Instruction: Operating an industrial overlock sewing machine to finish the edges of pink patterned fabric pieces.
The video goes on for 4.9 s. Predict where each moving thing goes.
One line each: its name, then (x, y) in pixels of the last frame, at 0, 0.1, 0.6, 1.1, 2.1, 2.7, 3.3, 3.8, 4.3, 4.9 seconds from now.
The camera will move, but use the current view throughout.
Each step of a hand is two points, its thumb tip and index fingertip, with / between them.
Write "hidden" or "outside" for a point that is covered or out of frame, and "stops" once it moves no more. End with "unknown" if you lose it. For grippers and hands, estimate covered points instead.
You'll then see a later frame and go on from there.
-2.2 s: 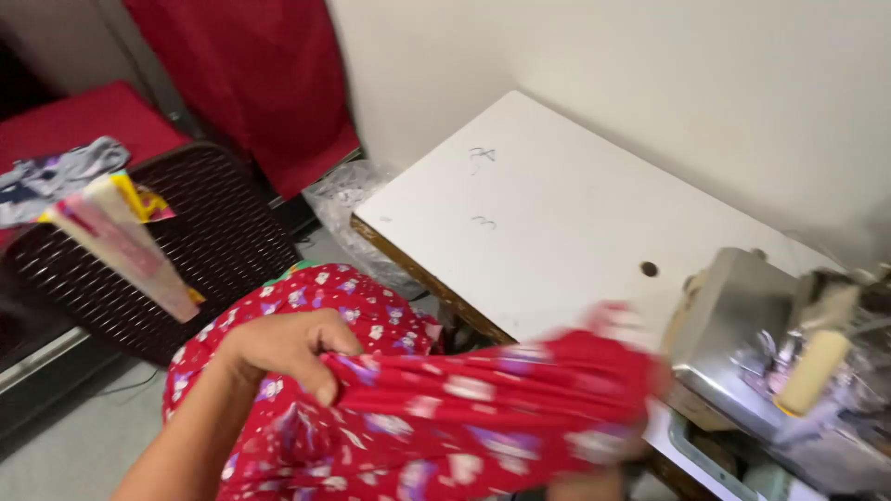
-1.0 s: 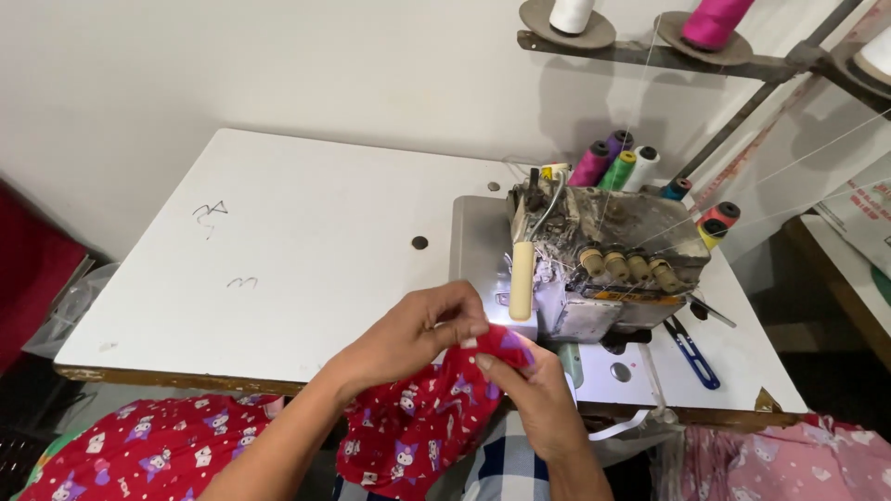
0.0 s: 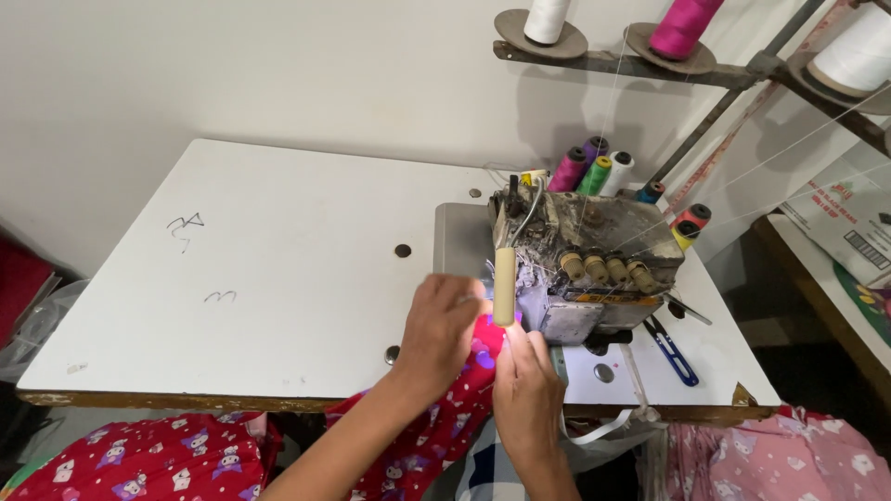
red patterned fabric piece: (439, 424) (444, 424) (452, 426) (457, 426) (449, 444) (458, 438) (455, 437) (459, 438) (468, 396) (468, 396)
pink patterned fabric piece: hidden hidden hidden hidden hidden hidden hidden hidden (229, 448) (66, 489)
left hand: (465, 312)/(480, 317) (461, 332)/(480, 328) (495, 338)/(493, 305) (468, 326)/(482, 322) (499, 344)/(490, 328) (501, 338)/(488, 327) (500, 338)/(484, 320) (480, 361)/(476, 328) (267, 463)/(246, 461) (35, 473)/(41, 474)
right hand: (512, 347)/(507, 320) (511, 346)/(505, 322) (522, 319)/(510, 297) (532, 328)/(514, 305) (521, 321)/(515, 301) (531, 322)/(508, 308) (526, 319)/(511, 302) (528, 344)/(521, 321) (516, 429)/(516, 451) outside/(361, 490)

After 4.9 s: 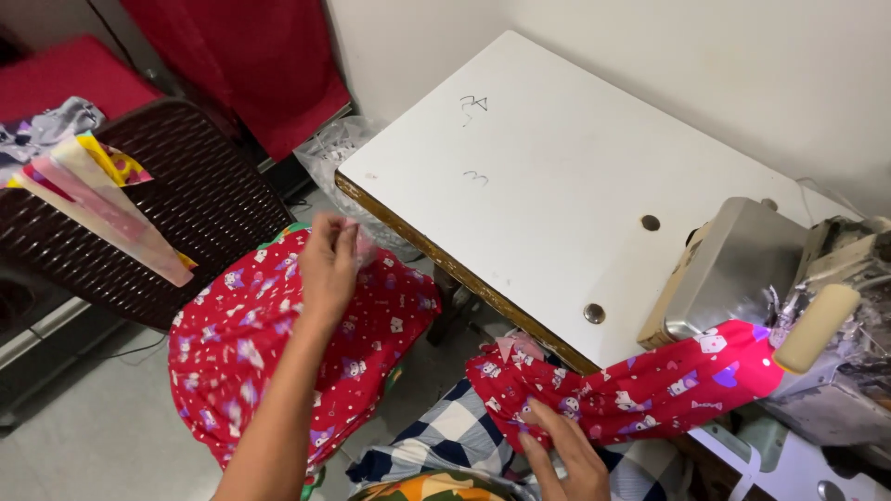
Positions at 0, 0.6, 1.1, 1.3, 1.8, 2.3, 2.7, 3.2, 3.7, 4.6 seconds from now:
red patterned fabric piece: (620, 394) (620, 394) (620, 394) (620, 394) (655, 366) (674, 330) (662, 333) stops
pink patterned fabric piece: (359, 250) (452, 276) (644, 375) (632, 396) (658, 415) (638, 406) (686, 442) (682, 407) (690, 394) (728, 400)
left hand: (350, 229)/(352, 232) (354, 83)/(371, 104) (738, 289)/(722, 292) (739, 322)/(697, 330) (691, 348)/(676, 354) (696, 261)/(690, 271) (797, 453)/(793, 412) (800, 369)/(780, 368) (800, 359)/(835, 351) (850, 339)/(872, 348)
right hand: (525, 440)/(529, 396) (618, 490)/(632, 466) (729, 409)/(722, 378) (689, 447)/(660, 434) (739, 433)/(724, 410) (774, 442)/(752, 440) (760, 446)/(743, 434) (720, 418)/(716, 414) (751, 414)/(737, 408) (793, 425)/(777, 407)

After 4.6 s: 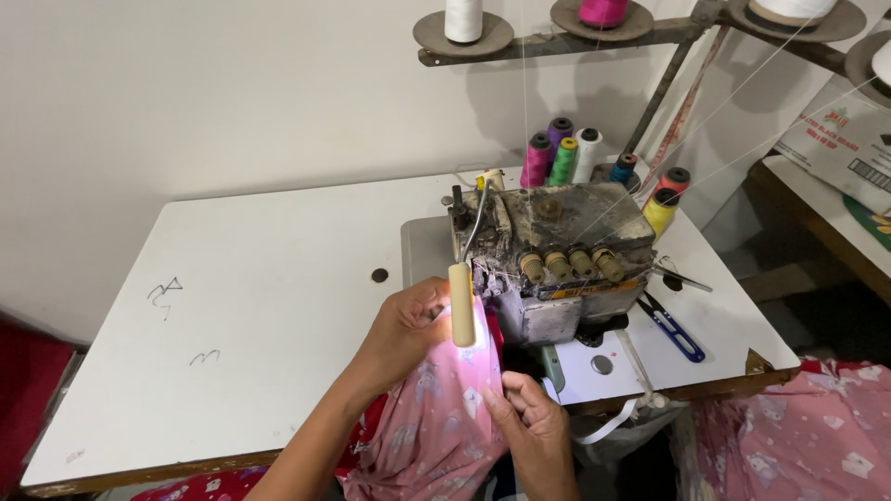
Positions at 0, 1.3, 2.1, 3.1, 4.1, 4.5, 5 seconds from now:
red patterned fabric piece: (369, 417) (369, 417) (369, 417) (369, 417) (372, 377) (371, 378) (366, 372)
pink patterned fabric piece: (439, 417) (454, 399) (453, 406) (452, 423) (447, 419) (439, 428) (431, 427)
left hand: (456, 317)/(461, 319) (454, 322)/(450, 330) (456, 333)/(464, 295) (450, 332)/(450, 319) (447, 370)/(455, 346) (452, 352)/(457, 331) (447, 352)/(444, 349)
right hand: (486, 394)/(478, 384) (498, 382)/(501, 396) (492, 389)/(502, 404) (487, 395)/(488, 324) (487, 386)/(478, 319) (497, 380)/(498, 320) (489, 378)/(496, 375)

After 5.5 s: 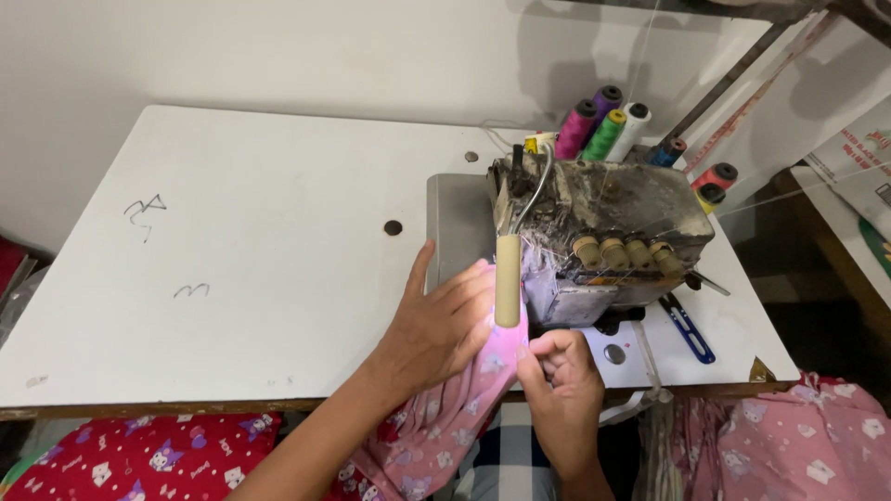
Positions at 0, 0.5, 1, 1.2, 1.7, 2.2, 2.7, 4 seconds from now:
red patterned fabric piece: (351, 480) (406, 364) (402, 377) (403, 381) (412, 386) (415, 382) (417, 377) (420, 324)
pink patterned fabric piece: (452, 411) (450, 377) (443, 395) (446, 393) (447, 419) (453, 415) (457, 410) (442, 416)
left hand: (489, 321)/(498, 288) (484, 441)/(476, 434) (477, 477)/(468, 466) (469, 485)/(473, 471) outside outside outside (368, 428)/(375, 409)
right hand: (522, 351)/(533, 353) (493, 406)/(491, 400) (488, 461)/(491, 470) (489, 474)/(497, 481) (501, 493)/(497, 484) (509, 492)/(497, 480) (514, 491)/(504, 481) (538, 465)/(530, 468)

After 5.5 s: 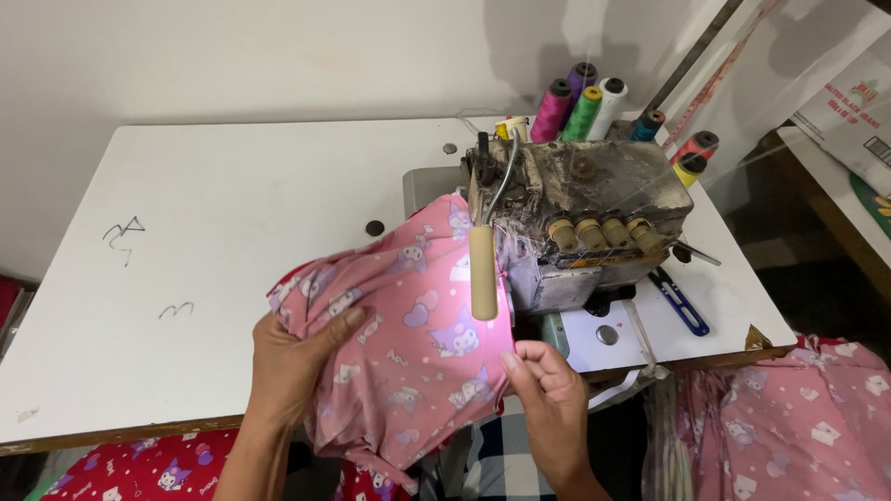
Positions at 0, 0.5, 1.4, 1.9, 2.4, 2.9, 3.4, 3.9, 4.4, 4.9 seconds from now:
red patterned fabric piece: (292, 276) (302, 238) outside stops
pink patterned fabric piece: (404, 334) (407, 326) (385, 337) (385, 337) (385, 337) (385, 336) (379, 332) (370, 306) (370, 327) (375, 307)
white ribbon strip: (606, 392) (606, 392) (555, 366) (526, 385) (516, 376) (520, 355) (526, 344) (531, 339) (512, 318) (507, 330)
left hand: (365, 314)/(358, 289) (371, 269)/(365, 259) (518, 414)/(512, 402) (501, 403)/(498, 379) (496, 398)/(498, 371) (467, 376)/(462, 368) (421, 378)/(432, 369) (420, 319)/(420, 306) (447, 336)/(444, 330) (434, 321)/(448, 323)
right hand: (507, 356)/(501, 369) (507, 330)/(512, 344) (548, 371)/(559, 373) (542, 404)/(552, 405) (520, 384)/(526, 392) (548, 354)/(550, 352) (549, 350)/(544, 340) (552, 325)/(550, 319) (522, 310)/(524, 312) (521, 313)/(525, 314)

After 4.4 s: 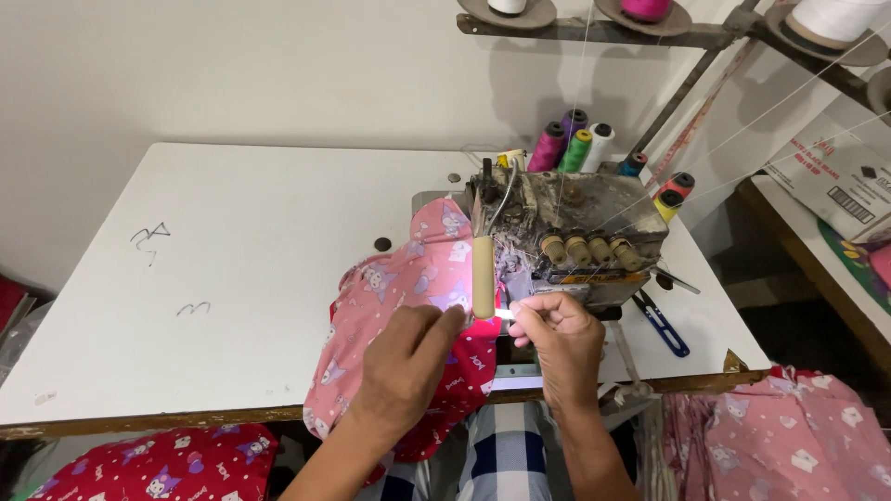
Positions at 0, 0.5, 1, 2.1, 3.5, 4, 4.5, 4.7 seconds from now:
red patterned fabric piece: (459, 376) (459, 376) (459, 376) (495, 342) (365, 447) (331, 297) stops
pink patterned fabric piece: (390, 299) (397, 280) (400, 310) (406, 321) (405, 326) (402, 319) (395, 308) (395, 301)
left hand: (452, 317)/(450, 308) (443, 300)/(454, 299) (481, 358)/(488, 354) (473, 391)/(485, 371) (506, 417)/(496, 390) (478, 399)/(487, 386) (467, 372)/(482, 355) (461, 353)/(479, 335)
right hand: (516, 306)/(517, 308) (515, 307)/(518, 308) (513, 304)/(514, 305) (504, 362)/(504, 350) (510, 390)/(503, 395) (513, 388)/(509, 397) (506, 358)/(502, 370) (505, 334)/(500, 353)

